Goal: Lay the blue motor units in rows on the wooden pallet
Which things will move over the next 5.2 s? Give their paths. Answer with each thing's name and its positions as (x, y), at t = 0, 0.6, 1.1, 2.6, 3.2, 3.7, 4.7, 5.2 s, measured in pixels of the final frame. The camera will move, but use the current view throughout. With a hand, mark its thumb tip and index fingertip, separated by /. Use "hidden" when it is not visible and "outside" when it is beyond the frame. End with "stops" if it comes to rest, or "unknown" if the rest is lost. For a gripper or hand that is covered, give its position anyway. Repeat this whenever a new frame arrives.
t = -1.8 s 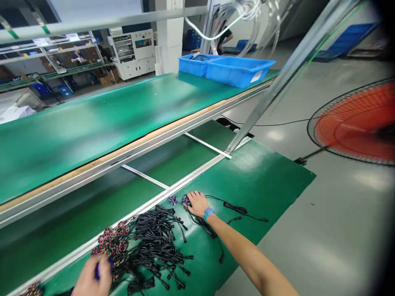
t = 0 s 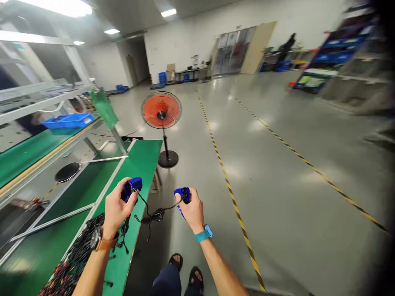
blue motor unit with black cable: (131, 188) outside hidden hidden hidden hidden hidden hidden
left hand: (134, 191)/(130, 180) outside unknown

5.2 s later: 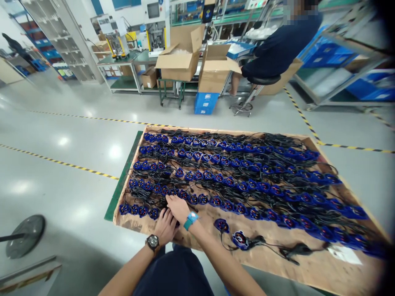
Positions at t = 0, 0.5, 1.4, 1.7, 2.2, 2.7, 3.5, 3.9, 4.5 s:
blue motor unit with black cable: (169, 222) (166, 215) (177, 218) (178, 216) (166, 215) stops
blue motor unit with black cable: (221, 225) (221, 225) (220, 223) (202, 228) (204, 238) (199, 243) (192, 224) (177, 215) (177, 215)
blue motor unit with black cable: (240, 240) (240, 240) (240, 240) (240, 240) (234, 234) (238, 238) (202, 232) (207, 242) (204, 240)
left hand: (180, 226)/(178, 214) (161, 218)/(163, 211) (173, 220)/(177, 212) (175, 220)/(177, 210) (201, 244)/(211, 231) (199, 245)/(200, 230) (195, 228)/(194, 216) (206, 251)/(209, 233) (208, 249)/(204, 230)
right hand: (170, 202)/(166, 197) (170, 223)/(169, 210) (214, 223)/(219, 212) (204, 231)/(200, 220) (231, 235)/(230, 220) (242, 245)/(244, 231) (215, 241)/(210, 221) (255, 241)/(243, 229) (224, 227)/(222, 217)

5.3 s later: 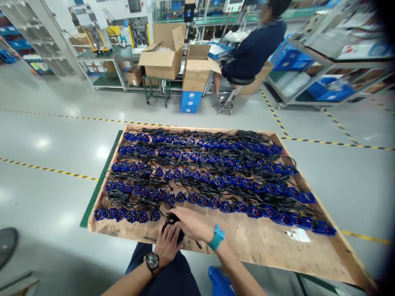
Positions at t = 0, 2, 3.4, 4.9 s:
blue motor unit with black cable: (179, 235) hidden (179, 230) (165, 218)
left hand: (182, 241)/(179, 228) (170, 240)/(176, 236) (170, 236)/(176, 232) (158, 220)/(158, 209)

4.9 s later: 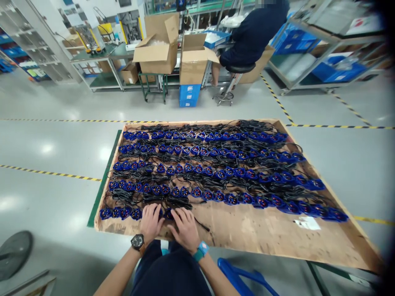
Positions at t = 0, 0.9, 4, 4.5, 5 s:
blue motor unit with black cable: (169, 214) (156, 219) hidden hidden hidden
left hand: (162, 217)/(161, 206) (151, 223)/(148, 209) outside unknown
right hand: (172, 224)/(172, 211) (168, 224)/(167, 212) outside outside unknown

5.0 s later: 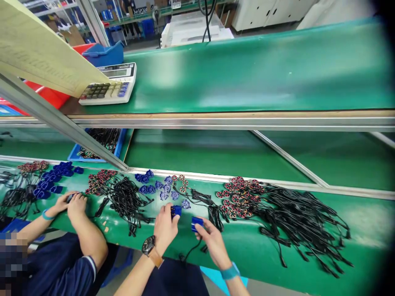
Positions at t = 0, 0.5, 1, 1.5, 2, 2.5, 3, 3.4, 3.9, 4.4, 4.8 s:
blue motor unit with black cable: (176, 212) (210, 226) (187, 241) (175, 249) (175, 252) (180, 295) outside hidden outside outside outside
blue motor housing: (197, 224) (243, 229) hidden hidden hidden hidden hidden hidden hidden hidden hidden
left hand: (175, 214)/(172, 206) (209, 235)/(210, 216) (164, 238)/(170, 231) (179, 253)/(174, 235) (180, 256)/(173, 242) outside/(172, 283) outside unknown
right hand: (196, 224)/(195, 217) (240, 230)/(243, 216) (174, 248)/(166, 243) (202, 223)/(198, 216) (182, 209)/(177, 201) (177, 241)/(177, 226) unknown

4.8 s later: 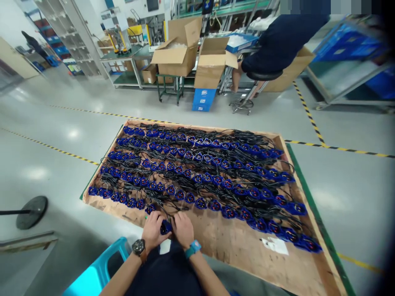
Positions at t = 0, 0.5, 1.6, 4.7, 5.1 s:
blue motor unit with black cable: (165, 227) (167, 216) hidden hidden hidden
left hand: (169, 232)/(166, 220) (160, 221)/(163, 208) unknown
right hand: (174, 217)/(173, 219) (168, 222)/(169, 210) (181, 276)/(189, 270) outside outside

